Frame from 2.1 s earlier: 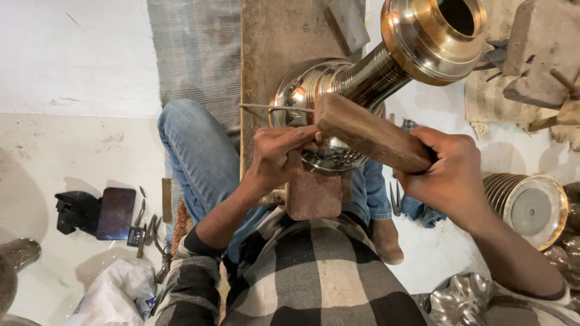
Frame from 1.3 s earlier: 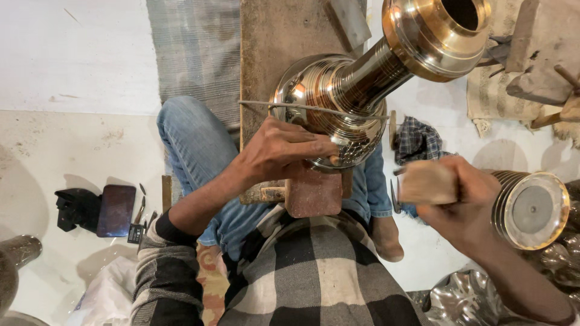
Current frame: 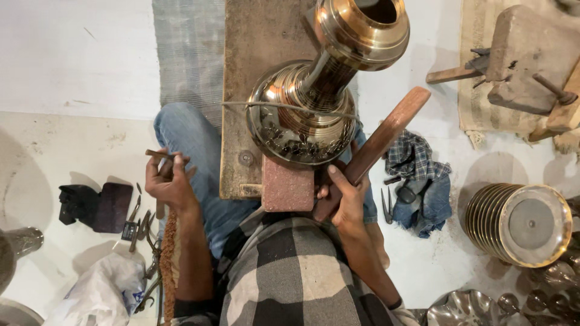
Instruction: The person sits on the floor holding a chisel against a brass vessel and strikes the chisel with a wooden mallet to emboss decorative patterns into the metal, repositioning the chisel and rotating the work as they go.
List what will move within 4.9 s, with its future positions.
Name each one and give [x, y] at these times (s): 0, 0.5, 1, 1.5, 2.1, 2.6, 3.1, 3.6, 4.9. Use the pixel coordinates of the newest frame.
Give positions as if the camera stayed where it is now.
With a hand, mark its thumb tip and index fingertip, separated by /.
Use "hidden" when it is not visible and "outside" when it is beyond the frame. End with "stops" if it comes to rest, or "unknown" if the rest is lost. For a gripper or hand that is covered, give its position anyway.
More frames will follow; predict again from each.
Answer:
wooden mallet: [372, 152] [376, 124] [367, 100] [375, 171] [257, 135] [283, 141] [280, 133] [324, 164] [350, 167]
small metal chisel: [165, 156] [217, 88] [213, 108] [261, 133] [255, 166] [257, 168] hidden hidden [323, 154]
polished brass vessel: [324, 83] [316, 85] [301, 84] [300, 78] stops
left hand: [178, 151]/[166, 143] [231, 92]/[229, 71] [232, 115]/[225, 97] [267, 136]/[263, 121] [258, 151]/[264, 151] [264, 148]/[269, 147] [268, 150]/[277, 140] [293, 165]/[293, 149] [304, 140]/[327, 144]
right hand: [331, 171]/[350, 148] [328, 144]/[346, 114] [337, 114]/[338, 109] [325, 171]/[332, 166] [333, 167]/[322, 131] [335, 147]/[343, 131] [351, 161]/[347, 136] [365, 182]/[368, 160] [330, 201]/[340, 198]

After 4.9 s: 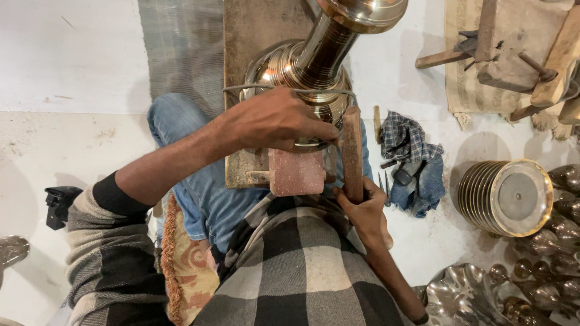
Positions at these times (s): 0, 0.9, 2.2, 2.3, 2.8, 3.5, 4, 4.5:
wooden mallet: [353, 156] [361, 156] [404, 171] [362, 167] [372, 121] [326, 111] [288, 107] [277, 102]
small metal chisel: [332, 141] hidden [320, 145] [317, 144] [303, 132] [284, 137] [271, 140] [263, 134]
left hand: [311, 129]/[335, 131] [309, 137]/[326, 131] [305, 143]/[325, 137] [305, 142]/[325, 136] [298, 141]/[303, 124] [263, 130]/[274, 122] [267, 123]/[259, 107] [264, 120]/[262, 107]
right hand: [334, 190]/[343, 186] [372, 180]/[378, 169] [371, 176]/[380, 172] [376, 176]/[380, 167] [379, 152]/[389, 140] [369, 126]/[365, 100] [327, 160]/[326, 132] [345, 138]/[320, 107]

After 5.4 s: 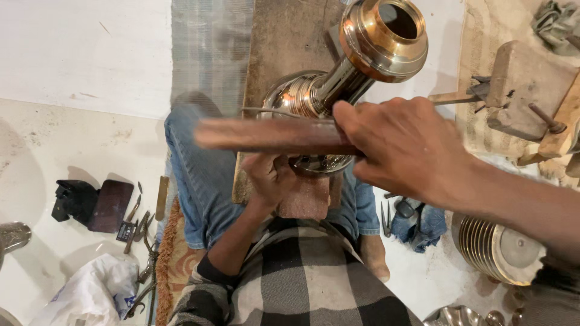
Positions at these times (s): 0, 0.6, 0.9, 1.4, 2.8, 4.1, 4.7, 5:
wooden mallet: [313, 137] [323, 146] [304, 137] [297, 120] [376, 166] [370, 131] [364, 142] [362, 179]
small metal chisel: hidden hidden hidden [280, 157] [335, 151] [315, 144] [319, 146] [339, 164]
left hand: [281, 145]/[296, 142] [280, 150]/[295, 145] [279, 145]/[290, 140] [281, 143]/[287, 133] [317, 167]/[338, 146] [291, 152]/[310, 140] [311, 144]/[322, 131] [308, 155]/[343, 155]
right hand: [372, 150]/[372, 134] [374, 171]/[381, 144] [371, 164]/[368, 140] [369, 144]/[365, 125] [354, 208]/[362, 203] [384, 175]/[392, 160] [342, 184]/[349, 183] [337, 206]/[344, 209]

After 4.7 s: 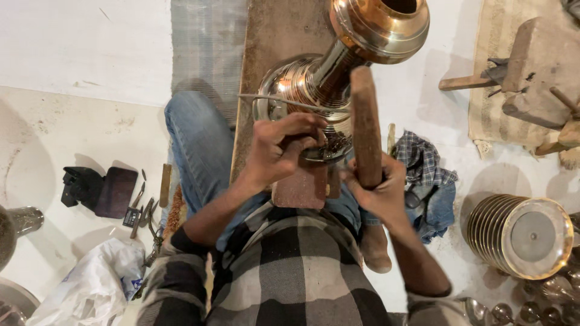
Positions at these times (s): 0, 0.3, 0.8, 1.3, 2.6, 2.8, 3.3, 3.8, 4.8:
wooden mallet: [366, 129] [365, 168] [395, 194] [361, 151] [330, 140] [326, 142] [326, 153] [367, 163] [430, 165]
small metal chisel: [317, 133] [339, 152] [342, 165] hidden [279, 166] [280, 166] [308, 157] [339, 147] [338, 148]
left hand: [309, 131]/[320, 118] [307, 142]/[343, 142] [329, 165]/[348, 159] [307, 152]/[308, 147] [291, 144]/[296, 145] [293, 147]/[298, 142] [304, 157]/[307, 142] [316, 142]/[346, 140] [322, 156]/[338, 139]
right hand: [342, 173]/[350, 171] [339, 196]/[346, 199] [372, 198]/[378, 201] [404, 186]/[409, 161] [384, 155]/[387, 137] [379, 160]/[392, 145] [379, 170]/[387, 155] [344, 193]/[352, 191] [384, 179]/[387, 181]

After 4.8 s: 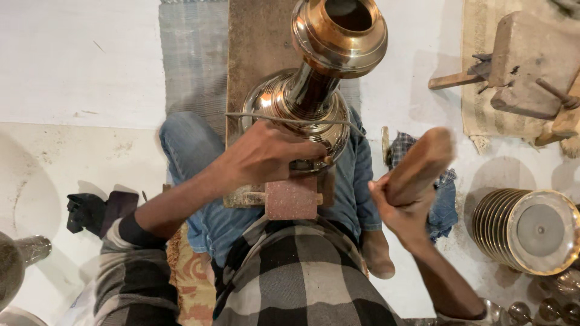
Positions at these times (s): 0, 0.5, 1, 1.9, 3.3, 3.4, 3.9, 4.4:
wooden mallet: [417, 168] [336, 138] [291, 137] [271, 128] [374, 179] [360, 182] [374, 237] [367, 204]
small metal chisel: [324, 158] [273, 173] [269, 175] [268, 170] [320, 154] [321, 158] [323, 176] [331, 168]
left hand: [310, 168]/[323, 150] [280, 156]/[288, 146] [273, 157]/[278, 157] [271, 158]/[280, 149] [295, 157]/[319, 150] [305, 161]/[324, 155] [307, 168]/[325, 172] [304, 164]/[333, 169]
right hand: [373, 185]/[376, 187] [383, 167]/[384, 141] [353, 151]/[353, 130] [323, 139]/[334, 121] [378, 202]/[381, 190] [374, 207]/[377, 195] [348, 216]/[359, 218] [338, 212]/[348, 207]

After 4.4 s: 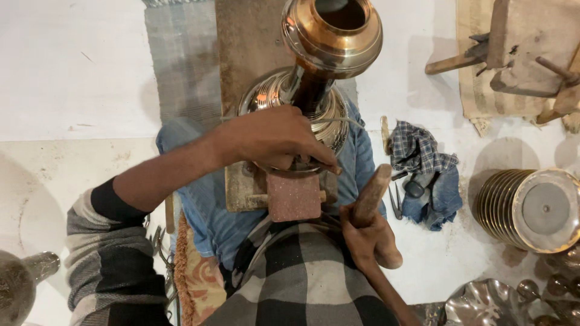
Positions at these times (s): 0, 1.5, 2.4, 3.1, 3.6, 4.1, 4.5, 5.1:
wooden mallet: [370, 197] [369, 171] [319, 121] [329, 161] [345, 158] [368, 166] [360, 141] [399, 161]
small metal chisel: [332, 168] [323, 153] [274, 142] hidden hidden [263, 120] [292, 137] [318, 154]
left hand: [304, 165]/[334, 168] [310, 165]/[322, 149] [275, 143]/[278, 130] [301, 168]/[300, 151] [290, 166]/[308, 149] [270, 135]/[274, 119] [274, 149]/[291, 124] [309, 170]/[322, 144]
right hand: [342, 208]/[351, 202] [379, 191]/[385, 186] [373, 156]/[373, 133] [369, 181]/[375, 159] [383, 178]/[386, 163] [347, 180]/[357, 177] [339, 169]/[346, 169] [387, 183]/[395, 171]

